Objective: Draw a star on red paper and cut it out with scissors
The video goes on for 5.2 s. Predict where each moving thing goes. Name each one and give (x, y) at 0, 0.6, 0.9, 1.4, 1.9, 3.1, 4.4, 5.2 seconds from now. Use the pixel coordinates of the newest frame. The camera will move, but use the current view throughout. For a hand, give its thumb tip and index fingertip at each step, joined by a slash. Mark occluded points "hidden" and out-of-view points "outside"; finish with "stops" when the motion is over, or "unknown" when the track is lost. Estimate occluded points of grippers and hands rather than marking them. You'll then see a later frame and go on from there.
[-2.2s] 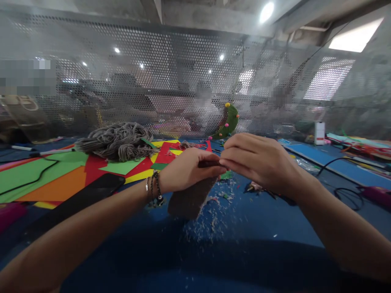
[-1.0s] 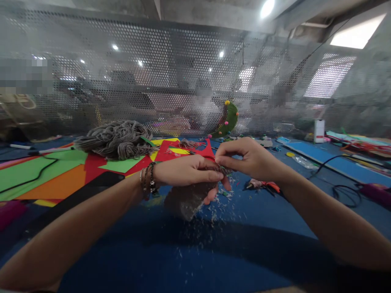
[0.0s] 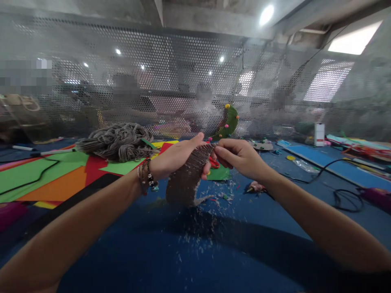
gray yarn-wrapped crescent: (187, 177) (190, 178) (186, 174) (186, 174) (185, 174) (224, 176) (145, 192) (112, 205)
scissors with red and yellow handles: hidden (210, 167) (210, 167) (210, 167) (210, 167) hidden (201, 167) (212, 204)
left hand: (208, 136)/(217, 163) (208, 175)/(217, 161) (205, 169)/(208, 160) (208, 165)/(204, 163) (208, 173)/(211, 163) (224, 175)/(232, 175) (175, 208)/(182, 192) (169, 200)/(169, 179)
right hand: (214, 149)/(222, 162) (231, 130)/(235, 142) (250, 117)/(252, 128) (245, 128)/(251, 139) (224, 155)/(223, 158) (302, 138)/(248, 152) (197, 166)/(198, 162) (211, 198)/(211, 221)

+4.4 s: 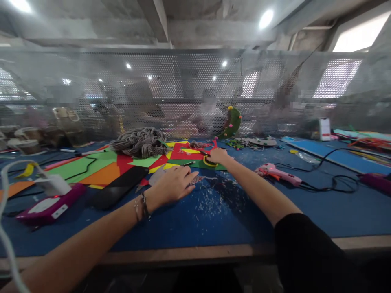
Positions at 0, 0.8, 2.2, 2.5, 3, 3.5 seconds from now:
gray yarn-wrapped crescent: (168, 173) (151, 176) (146, 176) stops
scissors with red and yellow handles: (209, 160) (219, 175) (217, 185) stops
left hand: (191, 184)/(196, 174) (188, 175)/(186, 161) (188, 180)/(189, 164) stops
right hand: (206, 159)/(206, 156) (218, 170)/(219, 190) (212, 183)/(221, 203) (211, 185)/(221, 201) stops

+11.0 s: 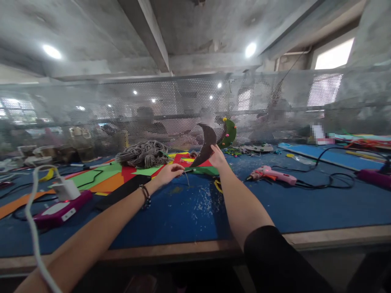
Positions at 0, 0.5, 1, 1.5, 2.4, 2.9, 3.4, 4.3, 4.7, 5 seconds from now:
gray yarn-wrapped crescent: (208, 143) (206, 144) (205, 144) (200, 150) (190, 156) (184, 161) (182, 163) stops
small tangle of gray yarn: (194, 155) hidden hidden hidden (191, 153) (195, 160) (204, 193) (200, 198) (203, 194) (206, 190)
left hand: (184, 171)/(184, 168) (183, 149)/(182, 148) (198, 161)/(197, 160) (183, 162)/(183, 162) unknown

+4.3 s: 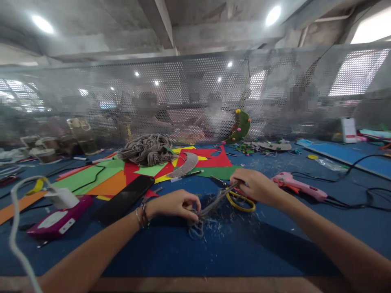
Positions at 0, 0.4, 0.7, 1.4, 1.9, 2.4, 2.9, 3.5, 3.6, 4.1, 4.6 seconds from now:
small tangle of gray yarn: (209, 212) (213, 207) (216, 202) (217, 192) (226, 184) (217, 200) (203, 189) (208, 198) (208, 198) (212, 178) (220, 178)
left hand: (198, 220)/(195, 216) (207, 207)/(195, 210) (207, 203)/(200, 205) (185, 183)/(187, 185) (191, 184)/(192, 174) (212, 209)/(212, 199) (200, 193)/(199, 188) (209, 201)/(207, 197) (208, 199)/(206, 201) (183, 171)/(193, 179) (182, 174)/(185, 180)
right hand: (239, 183)/(234, 187) (232, 190)/(229, 194) (218, 210)/(214, 199) (221, 192)/(230, 203) (229, 181)/(230, 190) (214, 190)/(218, 198) (249, 163)/(240, 157) (216, 204)/(221, 210) (218, 201)/(223, 209) (238, 169)/(240, 173) (247, 158)/(250, 164)

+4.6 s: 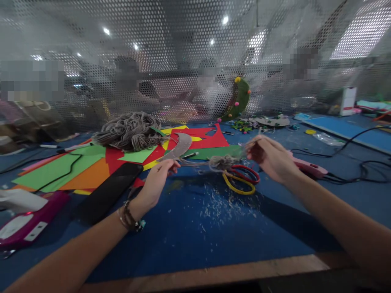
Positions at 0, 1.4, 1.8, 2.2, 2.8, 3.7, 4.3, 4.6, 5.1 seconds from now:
small tangle of gray yarn: (219, 164) (206, 190) (206, 192) (202, 196) (198, 191) (204, 197) (202, 196) (200, 188) (205, 179)
left hand: (173, 162)/(178, 169) (186, 200)/(192, 205) (186, 200)/(194, 189) (179, 199)/(189, 202) (128, 183)/(129, 171) (187, 203)/(193, 184) (192, 190)/(193, 195) (187, 183)/(187, 187) (185, 178)/(186, 181)
right hand: (252, 138)/(255, 145) (227, 174)/(230, 178) (235, 166)/(233, 169) (211, 203)/(205, 196) (216, 196)/(214, 201) (217, 198)/(216, 201) (217, 196)/(224, 201) (220, 176)/(233, 186) (247, 159)/(257, 173)

